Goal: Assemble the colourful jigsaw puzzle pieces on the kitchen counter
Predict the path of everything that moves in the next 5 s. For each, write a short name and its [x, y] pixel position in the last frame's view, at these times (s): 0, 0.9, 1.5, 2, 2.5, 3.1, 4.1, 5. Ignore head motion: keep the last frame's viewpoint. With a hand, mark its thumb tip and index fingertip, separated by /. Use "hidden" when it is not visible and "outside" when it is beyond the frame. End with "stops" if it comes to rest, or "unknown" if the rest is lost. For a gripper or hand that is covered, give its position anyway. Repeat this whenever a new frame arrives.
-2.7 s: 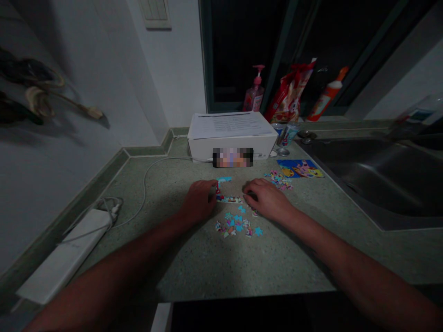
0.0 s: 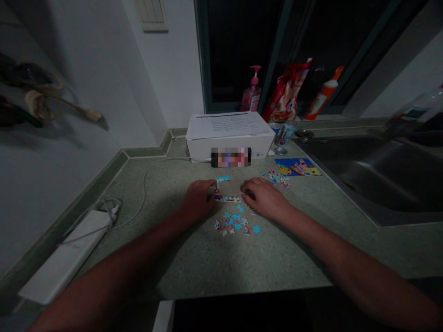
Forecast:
right hand: [245, 195]/[242, 194] [245, 195]/[242, 194] [244, 195]/[242, 194] [230, 206]/[226, 206] [217, 234]/[212, 233] [218, 232]/[211, 237] [234, 213]/[227, 218] [232, 222]/[219, 224]

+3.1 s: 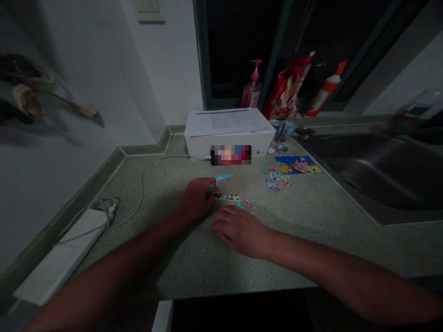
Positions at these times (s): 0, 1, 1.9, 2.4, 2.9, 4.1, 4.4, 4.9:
right hand: [217, 232]/[210, 236] [234, 212]/[226, 217] [231, 221]/[219, 223] [237, 207]/[229, 211] [229, 216]/[225, 216] [231, 208]/[227, 211] [228, 214]/[225, 214] [230, 210]/[228, 212]

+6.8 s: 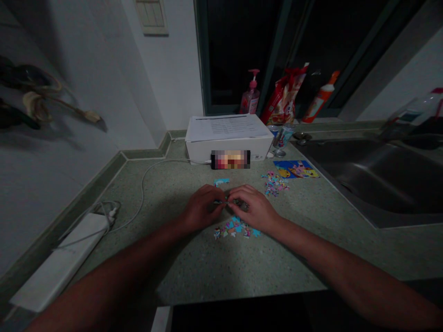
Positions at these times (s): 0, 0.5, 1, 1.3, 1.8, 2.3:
small blue patterned jigsaw piece: [227, 199] [232, 190] [230, 179] stops
left hand: [223, 203]/[225, 202] [219, 196]/[221, 193] [218, 197]/[220, 189] [219, 198]/[221, 190] [220, 198]/[221, 193] [220, 198]/[221, 194]
right hand: [230, 203]/[228, 204] [237, 191]/[234, 193] [235, 180]/[232, 181] stops

